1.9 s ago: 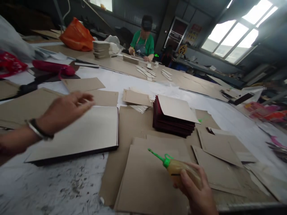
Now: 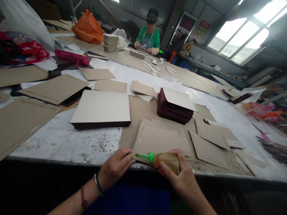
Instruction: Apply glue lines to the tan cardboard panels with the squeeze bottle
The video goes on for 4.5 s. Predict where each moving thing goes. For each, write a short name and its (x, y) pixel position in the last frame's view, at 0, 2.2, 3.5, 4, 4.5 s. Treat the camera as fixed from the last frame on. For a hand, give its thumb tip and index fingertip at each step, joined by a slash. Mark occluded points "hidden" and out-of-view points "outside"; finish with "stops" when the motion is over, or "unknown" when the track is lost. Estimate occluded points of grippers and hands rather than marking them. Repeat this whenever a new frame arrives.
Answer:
glue squeeze bottle with green nozzle: (165, 162) (210, 163) (218, 190) (194, 178) (193, 179)
right hand: (163, 161)/(167, 157) (207, 161)/(211, 159) (216, 189)/(219, 185) (200, 177)/(199, 173) (197, 177)/(197, 173)

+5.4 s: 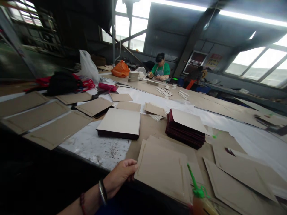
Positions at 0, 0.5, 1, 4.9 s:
glue squeeze bottle with green nozzle: hidden hidden outside (177, 180)

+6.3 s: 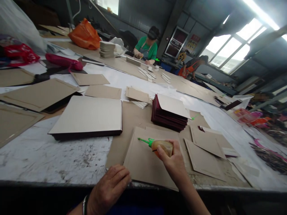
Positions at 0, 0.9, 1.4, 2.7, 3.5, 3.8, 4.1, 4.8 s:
glue squeeze bottle with green nozzle: (161, 148) (161, 148) (163, 168) (164, 189) (206, 212) outside (219, 194) (209, 176)
left hand: (126, 180)/(133, 179) (124, 181)/(131, 179) (126, 182)/(131, 180) (122, 183)/(130, 181) (122, 184)/(131, 181) (120, 184)/(129, 179) (116, 182)/(128, 176) (119, 182)/(128, 174)
right hand: (159, 145)/(165, 143) (157, 147)/(163, 144) (159, 168)/(165, 164) (161, 189)/(166, 181) (202, 210)/(207, 203) outside/(220, 212) (217, 192)/(221, 190) (207, 174)/(210, 170)

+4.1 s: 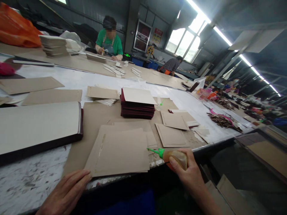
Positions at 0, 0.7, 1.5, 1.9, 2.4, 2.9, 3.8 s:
glue squeeze bottle with green nozzle: (174, 158) (168, 147) (167, 149) (172, 164) (173, 171) (164, 176) (154, 165)
right hand: (171, 157)/(176, 154) (165, 146)/(169, 142) (164, 148)/(169, 145) (168, 163)/(172, 157) (169, 171)/(173, 165) (161, 175)/(166, 169) (158, 156)/(158, 156)

